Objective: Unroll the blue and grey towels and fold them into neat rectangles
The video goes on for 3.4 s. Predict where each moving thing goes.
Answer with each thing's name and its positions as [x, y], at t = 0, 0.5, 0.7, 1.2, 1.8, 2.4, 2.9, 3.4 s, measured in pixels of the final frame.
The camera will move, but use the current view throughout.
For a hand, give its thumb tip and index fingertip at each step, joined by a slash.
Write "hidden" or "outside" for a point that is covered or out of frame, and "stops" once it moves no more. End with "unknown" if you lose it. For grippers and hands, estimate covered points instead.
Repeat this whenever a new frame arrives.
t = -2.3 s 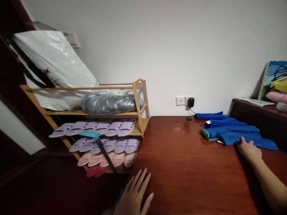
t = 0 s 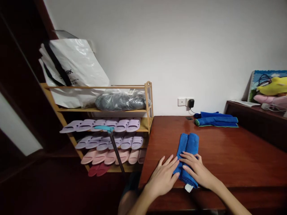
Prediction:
blue towel with white tag: [187, 158] [195, 162] [195, 162] [190, 165] [187, 162] [189, 164] [207, 160] [204, 159]
left hand: [180, 174]/[182, 161] [177, 173]/[180, 160] [177, 173]/[181, 158] [180, 198]/[183, 174] [176, 179]/[182, 180] [182, 174]/[186, 170] [192, 174]/[189, 161] [194, 173]/[189, 158]
right hand: [186, 166]/[180, 159] [210, 168]/[205, 165] [210, 168]/[204, 161] [199, 182]/[190, 167] [174, 166]/[178, 168] [183, 157]/[188, 160] [231, 154]/[232, 153] [211, 153]/[210, 145]

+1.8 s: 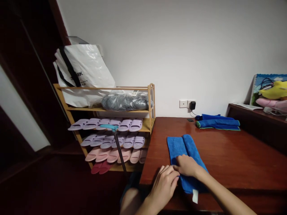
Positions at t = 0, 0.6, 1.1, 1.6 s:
blue towel with white tag: [187, 161] [189, 163] [206, 161] [203, 160]
left hand: [176, 176]/[181, 177] [181, 171]/[185, 168] [191, 173]/[189, 160] [193, 172]/[189, 158]
right hand: [174, 165]/[178, 166] [182, 156]/[187, 159] [231, 156]/[232, 155] [211, 154]/[210, 146]

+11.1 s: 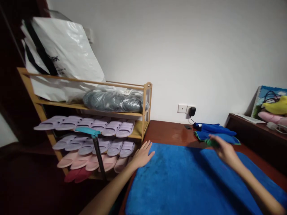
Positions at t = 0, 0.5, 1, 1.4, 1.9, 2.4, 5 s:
blue towel with white tag: [197, 178] [197, 178] [197, 178] [197, 178] [197, 178] [197, 178] [213, 176]
rolled blue towel with green trim: [220, 140] [207, 164] [206, 171] [218, 132] [229, 143] [241, 150] [241, 150]
left hand: [154, 151]/[152, 143] [155, 151]/[152, 143] [155, 151]/[152, 142] [155, 151]/[152, 142] [155, 151]/[153, 142] [156, 154]/[153, 143] [202, 139]/[201, 139]
right hand: [217, 146]/[211, 137] [212, 193]/[204, 177] [214, 178]/[195, 166] [214, 131]/[210, 125] [221, 146]/[223, 140] [236, 156]/[237, 152] unknown

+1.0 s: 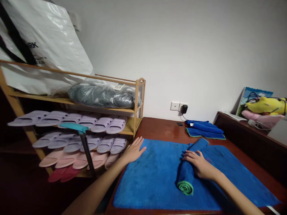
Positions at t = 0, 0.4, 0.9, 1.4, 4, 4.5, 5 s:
blue towel with white tag: [186, 171] [186, 171] [186, 171] [186, 171] [199, 168] [187, 169] [180, 150]
rolled blue towel with green trim: [191, 163] [205, 129] [214, 139] [223, 144] stops
left hand: [146, 147]/[143, 139] [146, 147]/[144, 139] [146, 147]/[144, 139] [147, 150]/[144, 140] [191, 135]/[191, 135] [164, 121]/[165, 118] [152, 109]/[151, 107]
right hand: [200, 170]/[183, 160] [203, 128]/[200, 123] [209, 142]/[211, 137] [221, 151]/[222, 147] unknown

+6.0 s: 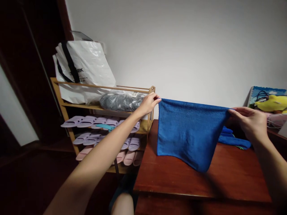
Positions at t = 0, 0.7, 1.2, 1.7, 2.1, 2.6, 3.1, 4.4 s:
blue towel with white tag: [188, 133] [192, 135] [192, 163] [178, 166] [177, 168] [177, 171] [175, 167] [177, 170]
left hand: [161, 99]/[160, 101] [159, 98]/[157, 99] [149, 108]/[148, 111] [158, 127]/[157, 130] [159, 136]/[159, 133] [164, 137]/[165, 133] [172, 143]/[172, 136] [169, 167]/[169, 155]
right hand: [228, 110]/[230, 109] [244, 111]/[244, 109] [244, 123]/[244, 119] [198, 132]/[199, 135] [190, 138]/[192, 140] [185, 139]/[186, 138] [175, 143]/[175, 137] [184, 169]/[186, 156]

